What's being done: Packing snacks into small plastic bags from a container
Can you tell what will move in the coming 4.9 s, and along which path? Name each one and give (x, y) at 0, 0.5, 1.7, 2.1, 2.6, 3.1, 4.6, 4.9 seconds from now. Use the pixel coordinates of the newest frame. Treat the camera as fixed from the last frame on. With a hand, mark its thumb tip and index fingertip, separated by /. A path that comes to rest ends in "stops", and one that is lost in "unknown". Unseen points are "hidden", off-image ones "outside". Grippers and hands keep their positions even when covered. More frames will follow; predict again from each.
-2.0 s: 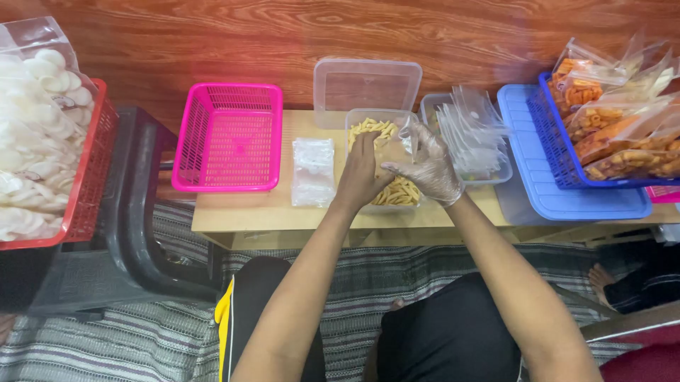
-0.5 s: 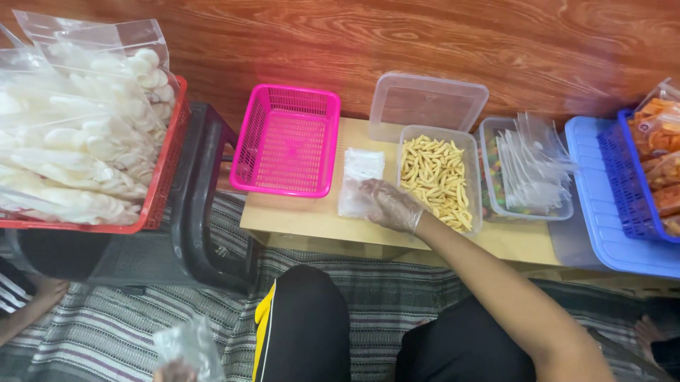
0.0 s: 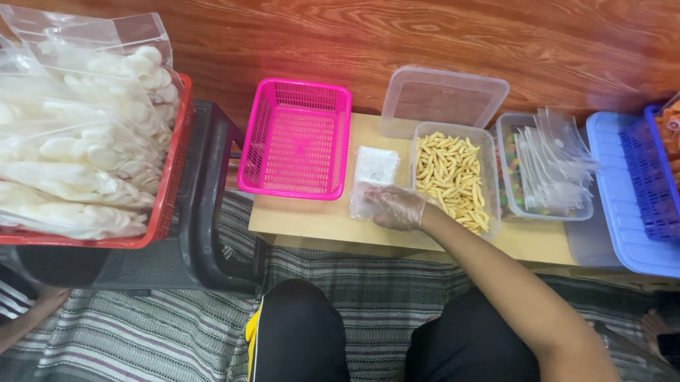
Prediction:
small clear zip bag: (374, 183) (357, 195) (386, 168) (377, 174) (357, 175) (330, 150) (355, 111) (360, 112)
right hand: (376, 221)/(363, 194) (375, 190)/(382, 194) (374, 158)/(375, 156) (382, 164)/(379, 152) (372, 168)/(375, 165) (378, 164)/(382, 157) (367, 183)/(357, 170) (374, 176)/(366, 157)

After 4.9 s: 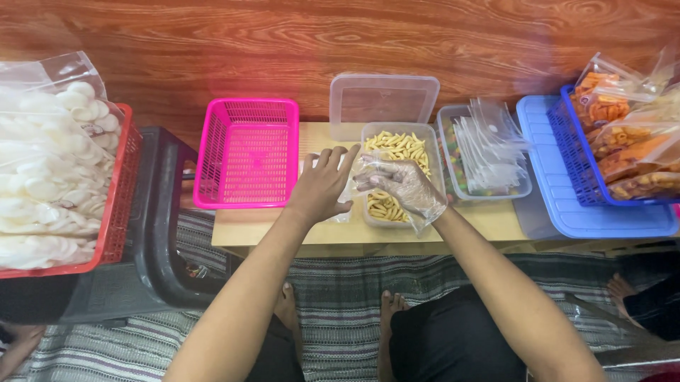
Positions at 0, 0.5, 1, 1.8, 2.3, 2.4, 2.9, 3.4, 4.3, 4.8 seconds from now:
small clear zip bag: (342, 174) (326, 184) (322, 186) (321, 182) (320, 181) (319, 179) (321, 174) stops
yellow snack stick: hidden hidden hidden (404, 166) (373, 170) (368, 174) hidden hidden hidden hidden
left hand: (346, 205)/(355, 147) (355, 201)/(354, 155) (346, 206)/(350, 163) (349, 198)/(348, 157) (347, 197)/(348, 151) (346, 197)/(349, 151) (346, 191)/(352, 150) (345, 193)/(349, 147) (342, 193)/(347, 150) (345, 199)/(349, 149)
right hand: (367, 181)/(358, 161) (382, 166)/(376, 156) (387, 202)/(390, 188) (404, 173)/(400, 159) (380, 173)/(383, 165) (374, 177)/(375, 168) (373, 175)/(370, 167) (391, 198)/(382, 177) (369, 208)/(371, 190) (380, 193)/(376, 180)

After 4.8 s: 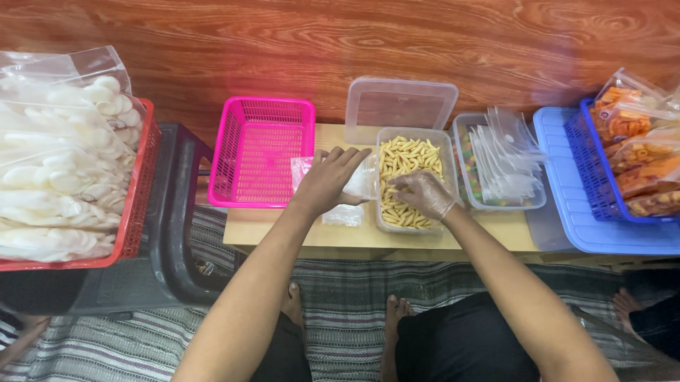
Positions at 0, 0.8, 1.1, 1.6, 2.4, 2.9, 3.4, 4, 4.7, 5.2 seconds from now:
small clear zip bag: (335, 176) (336, 176) (344, 177) (355, 174) (356, 174) (354, 172) (351, 169) (347, 166) (356, 167) (356, 167)
yellow snack stick: (391, 188) (382, 176) (384, 181) (371, 178) (364, 180) (362, 181) (358, 176) (354, 174) (346, 171) (340, 169)
left hand: (361, 203)/(367, 153) (362, 198)/(368, 152) (367, 201)/(380, 157) (326, 148)/(306, 137) (351, 188)/(348, 165) (350, 185)/(346, 163) (349, 178)/(341, 160) (344, 175)/(336, 157) (354, 183)/(347, 155) (352, 182)/(343, 157)
right hand: (393, 198)/(390, 184) (379, 181)/(385, 170) (367, 188)/(371, 178) (375, 186)/(387, 177) (375, 184)/(381, 177) (372, 186)/(377, 178) (391, 184)/(382, 176) (386, 187)/(367, 179) (376, 198)/(372, 172) (376, 203)/(372, 179)

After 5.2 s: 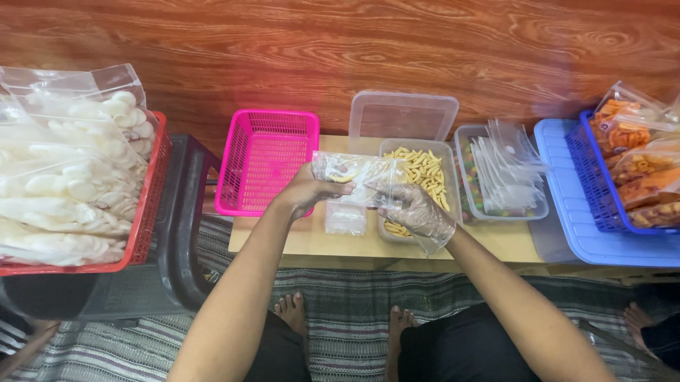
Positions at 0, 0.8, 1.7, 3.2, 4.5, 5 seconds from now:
yellow snack stick: hidden hidden hidden (421, 171) (386, 192) (371, 200)
left hand: (353, 193)/(346, 168) (354, 181)/(350, 172) (346, 163)/(344, 161) (337, 168)/(340, 164) (346, 180)/(349, 173) (349, 178)/(350, 173)
right hand: (378, 213)/(374, 190) (383, 193)/(375, 186) (393, 180)/(396, 158) (419, 168)/(421, 163) (394, 194)/(396, 186) (389, 195)/(389, 189)

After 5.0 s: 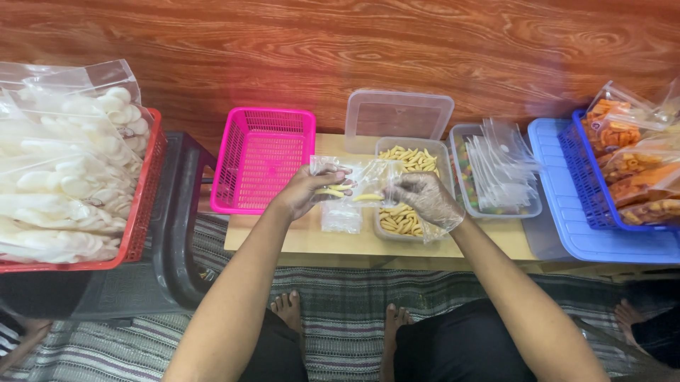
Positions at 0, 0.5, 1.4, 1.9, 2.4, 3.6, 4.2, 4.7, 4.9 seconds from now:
yellow snack stick: (368, 197) (361, 191) (364, 191) (362, 191) (362, 193) (362, 182) stops
left hand: (346, 175)/(346, 171) (347, 170)/(347, 166) (352, 202)/(354, 186) (346, 192)/(355, 185) (352, 203)/(356, 184) (351, 186)/(334, 160) (352, 204)/(362, 157) (336, 193)/(357, 151) (335, 190)/(358, 151)
right hand: (386, 192)/(386, 186) (378, 207)/(374, 189) (380, 208)/(370, 182) (379, 210)/(366, 197) (377, 200)/(370, 186) (381, 193)/(377, 190) (384, 191)/(382, 188) (384, 187)/(381, 181) (383, 187)/(380, 183)

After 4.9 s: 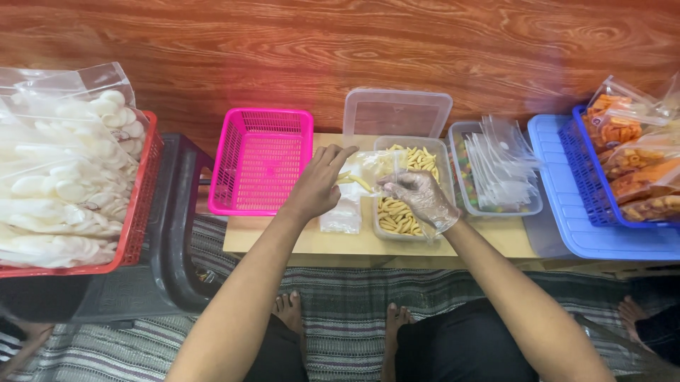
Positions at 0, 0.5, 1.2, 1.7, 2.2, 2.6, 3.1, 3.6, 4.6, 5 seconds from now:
small clear zip bag: (362, 173) (365, 166) (364, 173) (363, 174) (361, 181) (363, 163) (360, 168) (349, 167) (352, 178) (352, 181)
yellow snack stick: hidden hidden hidden hidden hidden hidden hidden hidden (419, 167) (400, 176)
left hand: (333, 190)/(355, 150) (345, 183)/(328, 144) (354, 183)/(357, 168) (351, 183)/(355, 173) (363, 196)/(359, 185) (358, 180)/(345, 169) (368, 195)/(364, 150) (347, 194)/(347, 140) (346, 201)/(356, 152) (348, 204)/(359, 155)
right hand: (381, 186)/(378, 181) (390, 180)/(387, 175) (380, 198)/(373, 178) (382, 196)/(375, 183) (387, 199)/(376, 191) (393, 174)/(390, 172) (387, 179)/(387, 179) (405, 164)/(406, 152) (413, 174)/(415, 163) (402, 180)/(401, 173)

